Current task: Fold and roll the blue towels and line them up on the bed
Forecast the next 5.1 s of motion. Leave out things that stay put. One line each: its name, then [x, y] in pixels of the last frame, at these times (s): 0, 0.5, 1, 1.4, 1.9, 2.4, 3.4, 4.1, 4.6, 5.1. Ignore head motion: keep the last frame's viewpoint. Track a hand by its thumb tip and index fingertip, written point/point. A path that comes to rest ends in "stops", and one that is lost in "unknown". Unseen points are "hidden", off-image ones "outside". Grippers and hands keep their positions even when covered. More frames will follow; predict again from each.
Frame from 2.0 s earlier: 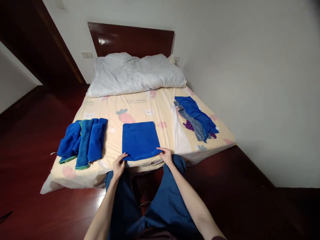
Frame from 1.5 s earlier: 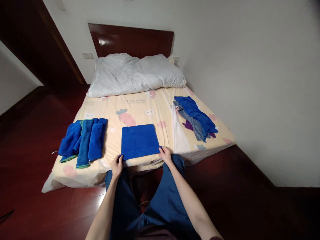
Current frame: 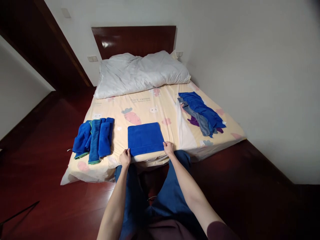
blue towel: [146, 139] [145, 139] [145, 139] [146, 139] [146, 140] [145, 140] [146, 144] stops
left hand: [129, 148]/[130, 152] [130, 148]/[129, 153] [130, 149]/[129, 152] [130, 148]/[128, 152] [129, 152]/[129, 148] [130, 160]/[134, 151] [128, 163]/[133, 156] [129, 159]/[132, 156] stops
right hand: [163, 142]/[165, 147] [164, 143]/[164, 146] [164, 143]/[164, 145] [165, 143]/[164, 145] [170, 143]/[169, 140] [161, 153]/[157, 147] [169, 153]/[162, 148] [166, 151]/[163, 148] [164, 149]/[165, 149] [164, 150]/[166, 148]

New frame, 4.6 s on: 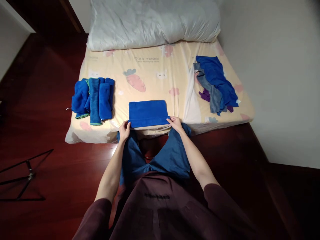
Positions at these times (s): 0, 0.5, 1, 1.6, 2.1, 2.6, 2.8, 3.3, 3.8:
left hand: [130, 122]/[129, 121] [130, 123]/[129, 122] [131, 123]/[129, 121] [130, 125]/[134, 121] [136, 127]/[136, 118] [131, 128]/[136, 120] [131, 128]/[136, 121] [130, 128]/[134, 120] [129, 123]/[129, 121]

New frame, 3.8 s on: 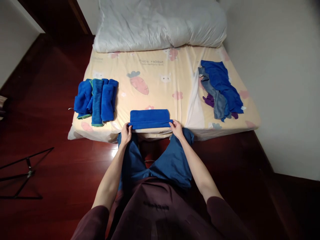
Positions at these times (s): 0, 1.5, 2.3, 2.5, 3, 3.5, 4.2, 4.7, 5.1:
left hand: [131, 125]/[130, 123] [131, 125]/[131, 121] [136, 129]/[137, 121] [136, 131]/[137, 120] [133, 131]/[137, 121] [130, 132]/[136, 124] [129, 125]/[129, 122] [129, 125]/[128, 123] [130, 125]/[126, 124]
right hand: [170, 122]/[169, 122] [169, 122]/[170, 120] [167, 127]/[162, 121] [167, 129]/[163, 121] [170, 128]/[163, 121] [172, 129]/[165, 123] [169, 122]/[169, 119] [168, 122]/[169, 119] [167, 121]/[168, 119]

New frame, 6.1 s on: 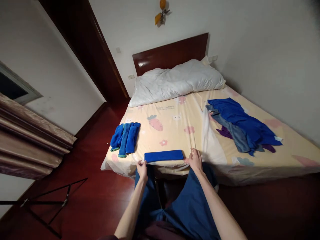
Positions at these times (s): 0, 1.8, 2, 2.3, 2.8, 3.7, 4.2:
blue towel: [164, 156] [149, 134] [141, 137] [136, 142] [134, 135] [139, 140] [139, 136]
right hand: [191, 153]/[190, 147] [152, 149]/[151, 143] [145, 150]/[144, 144] [137, 151]/[139, 148] [134, 146]/[136, 143] [139, 148]/[141, 146] [139, 146]/[148, 135]

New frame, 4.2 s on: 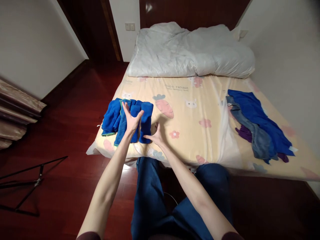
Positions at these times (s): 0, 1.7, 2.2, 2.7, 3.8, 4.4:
blue towel: [259, 119] [263, 114] [312, 130] [235, 205] [194, 198] [195, 199]
right hand: [144, 136]/[156, 123] [295, 141]/[302, 140] outside outside outside [200, 218]/[191, 191]

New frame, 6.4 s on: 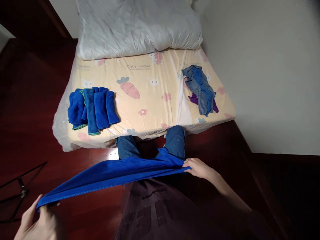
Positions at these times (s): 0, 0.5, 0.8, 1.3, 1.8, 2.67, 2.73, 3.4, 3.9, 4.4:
blue towel: [125, 172] [138, 167] [142, 166] [154, 133] [154, 130] [168, 92] [169, 88] [160, 110] [159, 112] [157, 111]
right hand: [185, 170]/[183, 174] [206, 164]/[202, 165] [215, 155]/[210, 155] [235, 108]/[235, 107] [234, 121]/[232, 120] unknown

